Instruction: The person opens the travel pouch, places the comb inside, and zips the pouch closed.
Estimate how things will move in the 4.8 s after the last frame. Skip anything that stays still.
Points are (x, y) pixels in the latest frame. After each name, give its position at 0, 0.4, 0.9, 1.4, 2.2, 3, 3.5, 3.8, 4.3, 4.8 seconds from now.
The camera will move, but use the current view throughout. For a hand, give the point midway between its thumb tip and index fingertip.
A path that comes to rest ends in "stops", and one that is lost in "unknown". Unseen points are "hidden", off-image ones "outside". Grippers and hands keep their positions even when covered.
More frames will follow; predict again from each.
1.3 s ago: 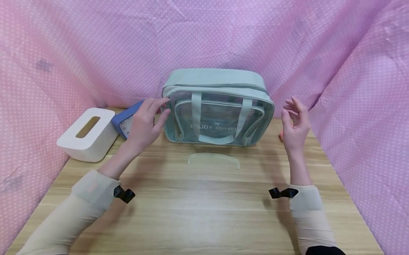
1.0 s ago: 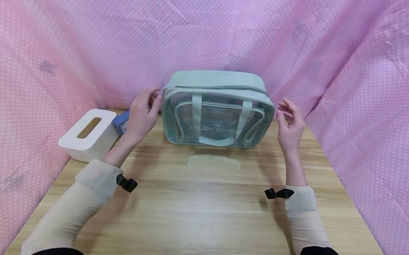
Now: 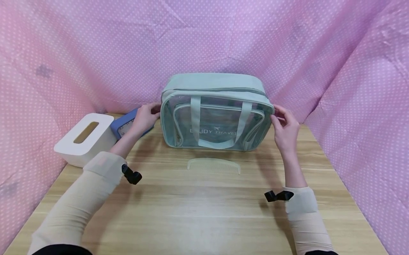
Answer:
left hand: (160, 108) (161, 114) (161, 112) (158, 111) (155, 104) (154, 89) (161, 84) (167, 81) (180, 76) (198, 73)

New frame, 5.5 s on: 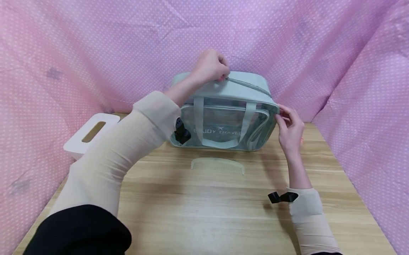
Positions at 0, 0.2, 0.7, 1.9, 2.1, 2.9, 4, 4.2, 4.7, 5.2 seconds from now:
left hand: (225, 72) (233, 74) (244, 76) (257, 75) (260, 74) (270, 69) (221, 130) (217, 139) (214, 151) (212, 157)

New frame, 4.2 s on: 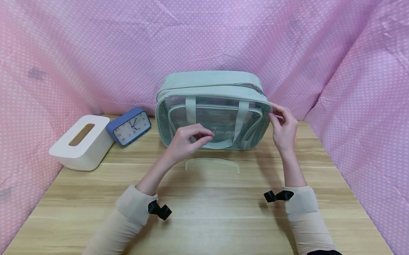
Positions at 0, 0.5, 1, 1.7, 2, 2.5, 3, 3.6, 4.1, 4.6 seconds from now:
left hand: (210, 139) (208, 151) (206, 157) (202, 162) (199, 164) (198, 165) (198, 166) (201, 167) (203, 167) (204, 167)

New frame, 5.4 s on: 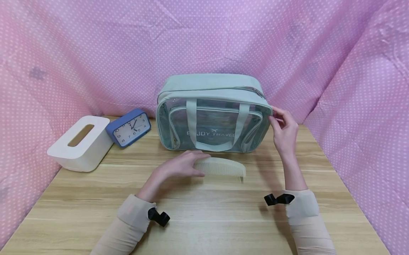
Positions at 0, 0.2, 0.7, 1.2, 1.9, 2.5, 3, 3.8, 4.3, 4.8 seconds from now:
cream plastic comb: (219, 166) (220, 164) (221, 158) (220, 154) (219, 144) (219, 138) (213, 123) (195, 81) (203, 69) (208, 72)
left hand: (206, 166) (206, 165) (206, 160) (204, 155) (204, 144) (203, 138) (195, 122) (175, 82) (187, 67) (191, 68)
right hand: (270, 111) (271, 111) (271, 109) (273, 92) (243, 83) (238, 88) stops

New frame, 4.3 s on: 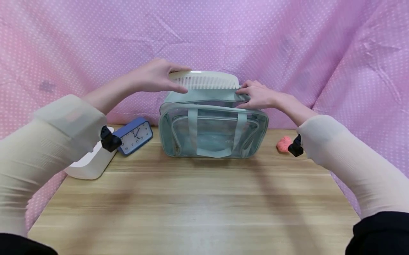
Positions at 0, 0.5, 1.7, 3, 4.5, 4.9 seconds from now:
cream plastic comb: (203, 81) (207, 82) (210, 95) hidden hidden hidden
left hand: (188, 79) (192, 80) (198, 90) (202, 90) (237, 87) (250, 91)
right hand: (236, 98) (236, 99) (236, 98) (235, 99) (262, 105) (261, 112)

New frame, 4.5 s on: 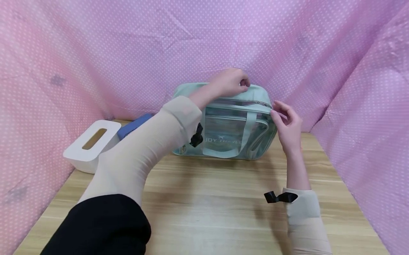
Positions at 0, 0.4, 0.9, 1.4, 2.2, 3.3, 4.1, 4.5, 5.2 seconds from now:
left hand: (248, 86) (262, 91) (270, 99) (269, 102) (272, 100) (265, 107) (259, 100) (254, 100) (255, 89)
right hand: (274, 105) (272, 113) stops

